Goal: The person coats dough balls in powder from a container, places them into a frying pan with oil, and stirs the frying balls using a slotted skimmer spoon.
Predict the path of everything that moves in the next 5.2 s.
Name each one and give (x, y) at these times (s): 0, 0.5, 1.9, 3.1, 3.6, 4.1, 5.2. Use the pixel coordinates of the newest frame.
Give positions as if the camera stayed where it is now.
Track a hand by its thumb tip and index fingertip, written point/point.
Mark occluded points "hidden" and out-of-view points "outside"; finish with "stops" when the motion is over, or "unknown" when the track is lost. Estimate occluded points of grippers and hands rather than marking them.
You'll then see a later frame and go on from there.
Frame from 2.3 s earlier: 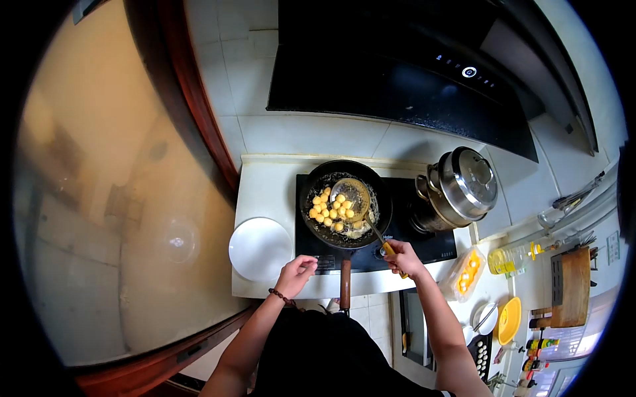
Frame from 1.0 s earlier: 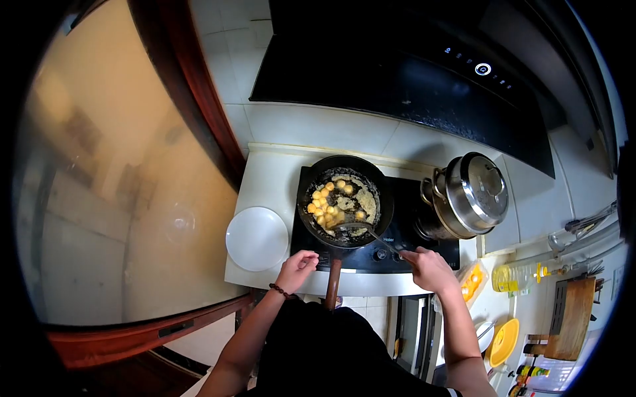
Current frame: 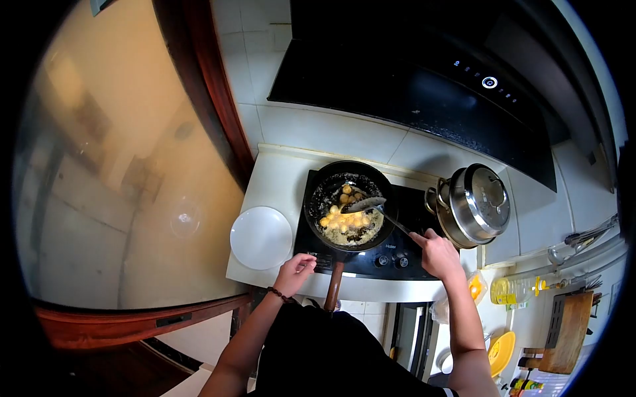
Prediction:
slotted metal skimmer spoon: (383, 211) (377, 207) (383, 212) (359, 231) (362, 215) (358, 216) (362, 208)
left hand: (314, 264)/(314, 259) (318, 264)/(318, 260) (321, 266)/(322, 262) (313, 263)/(315, 259) (313, 262)/(314, 259) (311, 262)/(312, 257) (299, 259)/(302, 257)
right hand: (428, 254)/(413, 234) (415, 251)/(402, 229) (414, 259)/(406, 240) (370, 269)/(367, 259) (380, 259)/(382, 240) (370, 262)/(371, 246) (393, 258)/(383, 237)

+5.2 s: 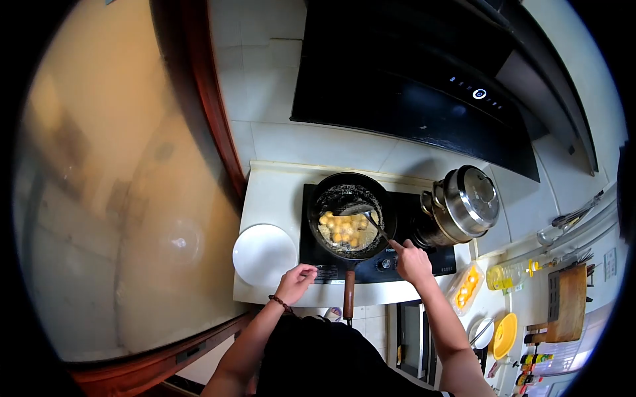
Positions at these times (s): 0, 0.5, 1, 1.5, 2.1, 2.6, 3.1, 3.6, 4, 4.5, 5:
slotted metal skimmer spoon: (370, 217) (377, 223) (381, 226) (389, 238) (477, 360) outside (460, 394) stops
white dough ball: hidden hidden hidden hidden outside outside outside outside outside outside (483, 381)
white dough ball: hidden hidden hidden hidden (470, 391) (470, 391) (470, 391) (470, 391) (470, 391) (476, 386) (483, 380)
left hand: (315, 273)/(316, 271) (322, 270)/(323, 268) (326, 271)/(327, 269) (352, 280)/(352, 278) (439, 358)/(438, 354) (452, 391)/(450, 389) (466, 384)/(465, 382) (476, 384)/(475, 382) (478, 388)/(483, 385) (470, 392)/(474, 390) (484, 383)/(486, 378)
right hand: (404, 260)/(392, 242) (407, 270)/(398, 252) (407, 276)/(400, 256) (400, 296)/(401, 277) (449, 395)/(462, 388) outside outside outside outside/(479, 396) outside/(473, 396) (485, 383)/(486, 381)

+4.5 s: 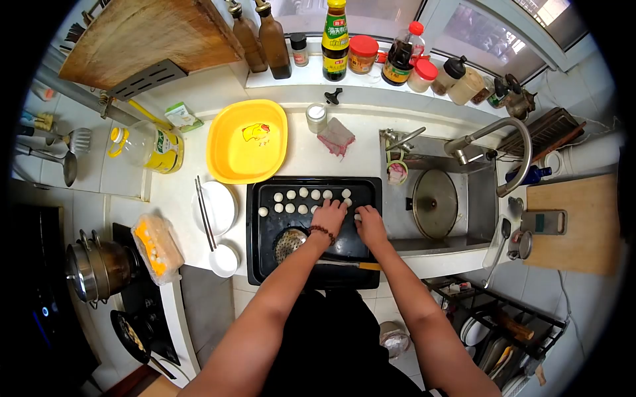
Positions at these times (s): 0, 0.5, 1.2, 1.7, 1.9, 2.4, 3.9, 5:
white dough ball: (358, 217) (295, 229) (146, 261) hidden hidden hidden hidden hidden
white dough ball: (315, 225) (280, 241) (144, 274) hidden hidden hidden hidden hidden
left hand: (341, 219)/(342, 208) (281, 248)/(273, 241) (143, 280)/(139, 274) (146, 264)/(142, 256) (141, 253)/(139, 245) (155, 262)/(151, 247) (143, 245)/(142, 237) (143, 243)/(144, 237)
right hand: (358, 222)/(358, 211) (292, 235)/(293, 226) (144, 267)/(140, 261) (150, 267)/(142, 251) (156, 269)/(152, 247) (156, 263)/(155, 242) (148, 272)/(147, 262) (147, 255)/(145, 247)

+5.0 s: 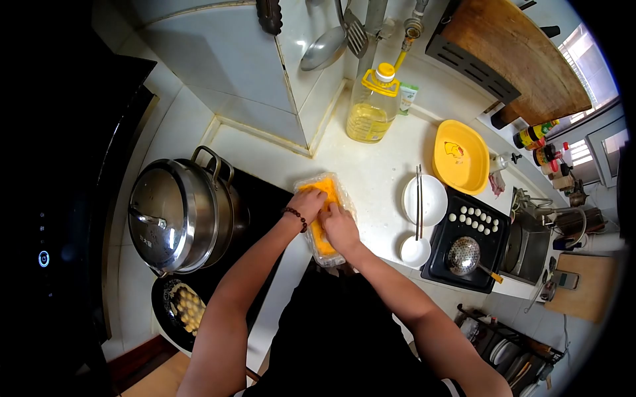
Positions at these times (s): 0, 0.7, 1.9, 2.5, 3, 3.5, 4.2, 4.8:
left hand: (316, 208)/(321, 200) (319, 204)/(317, 198) (310, 198)/(311, 193) (334, 230)/(331, 195) (337, 208)/(327, 190) (337, 212)/(327, 200) (332, 197)/(324, 198) (327, 202)/(325, 201)
right hand: (327, 225)/(325, 215) (336, 215)/(336, 211) (332, 203)/(330, 196) (341, 244)/(339, 232) (329, 244)/(340, 232) (323, 231)/(336, 222) (328, 216)/(328, 206) (328, 226)/(333, 219)

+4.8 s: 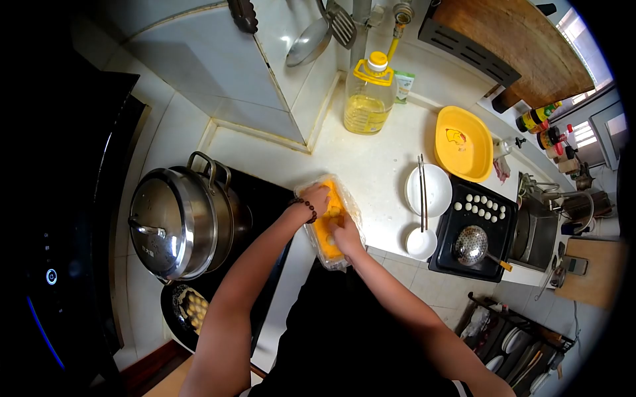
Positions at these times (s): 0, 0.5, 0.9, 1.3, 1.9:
left hand: (328, 198)/(326, 197) (335, 196)/(330, 200) (330, 196)/(324, 197) (329, 212)/(330, 202) (338, 207)/(331, 205)
right hand: (330, 223)/(335, 215) (328, 216)/(332, 207) (341, 214)/(338, 202) (344, 238)/(347, 226) (335, 232)/(336, 225)

